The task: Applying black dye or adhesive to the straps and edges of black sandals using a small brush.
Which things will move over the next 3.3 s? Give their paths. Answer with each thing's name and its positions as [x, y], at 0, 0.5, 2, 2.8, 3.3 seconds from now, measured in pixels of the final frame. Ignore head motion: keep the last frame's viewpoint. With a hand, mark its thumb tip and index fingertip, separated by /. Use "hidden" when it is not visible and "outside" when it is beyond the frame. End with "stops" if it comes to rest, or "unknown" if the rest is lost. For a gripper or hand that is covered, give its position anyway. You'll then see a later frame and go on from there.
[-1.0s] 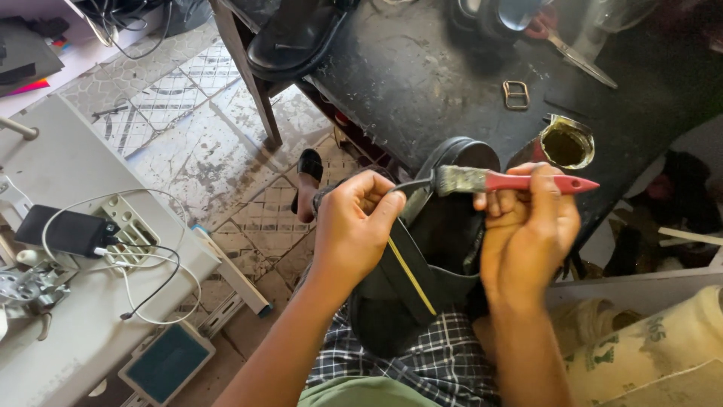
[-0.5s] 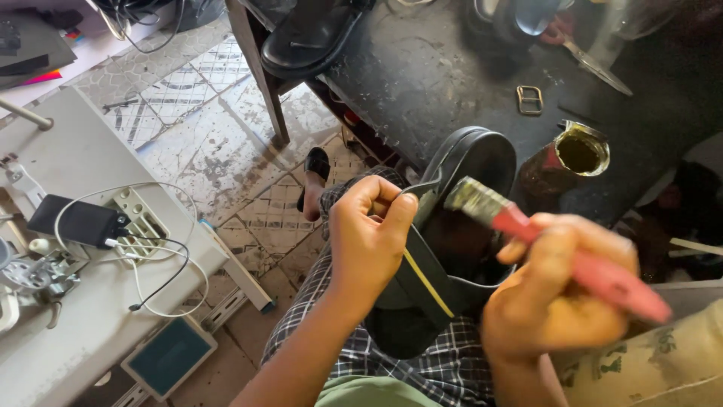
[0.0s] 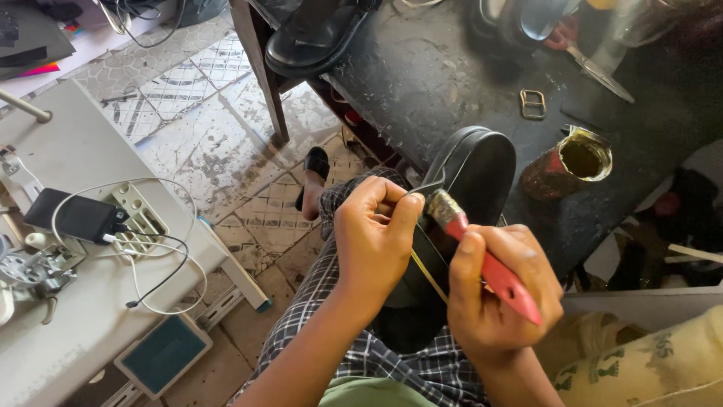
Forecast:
red-handled brush: [481, 256] [494, 229] [498, 247] [498, 227] [488, 262]
black sandal with yellow-striped strap: [443, 243] [441, 241] [446, 250] [446, 255] [449, 259]
left hand: [417, 194]/[409, 211] [421, 195]/[413, 209] [432, 203]/[421, 214] [432, 209]/[424, 215] [435, 210]/[428, 216]
right hand: [471, 230]/[477, 229] [480, 208]/[482, 214] [487, 220]/[483, 222] [483, 210]/[475, 218] [483, 234]/[484, 237]

